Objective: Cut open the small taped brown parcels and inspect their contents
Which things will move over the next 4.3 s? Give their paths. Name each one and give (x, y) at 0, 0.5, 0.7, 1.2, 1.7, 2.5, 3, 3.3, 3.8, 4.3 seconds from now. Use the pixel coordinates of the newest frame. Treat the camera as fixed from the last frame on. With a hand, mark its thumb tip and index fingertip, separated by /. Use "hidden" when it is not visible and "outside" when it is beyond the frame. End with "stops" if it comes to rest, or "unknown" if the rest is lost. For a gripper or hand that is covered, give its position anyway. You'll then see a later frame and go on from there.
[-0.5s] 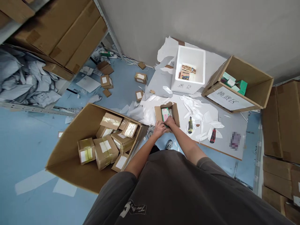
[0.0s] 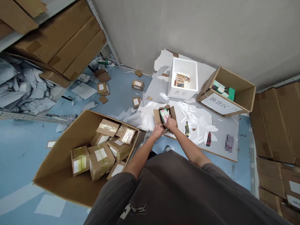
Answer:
small brown cardboard parcel: (165, 118) (155, 117) stops
green, white and pink product box: (165, 116) (174, 113) (179, 118) (189, 115) (182, 119) (181, 123) stops
left hand: (165, 131)/(164, 132) (159, 126)/(160, 120) (172, 125)/(174, 112) (186, 124)/(180, 117) (176, 127)/(172, 117) (180, 126)/(181, 120) unknown
right hand: (164, 124)/(169, 117) (178, 122)/(179, 108) (183, 124)/(178, 110) (190, 119)/(194, 114) (179, 125)/(181, 120) (177, 129)/(180, 122) (184, 127)/(183, 121) (190, 124)/(187, 119) (187, 123)/(184, 117) (189, 121)/(187, 117)

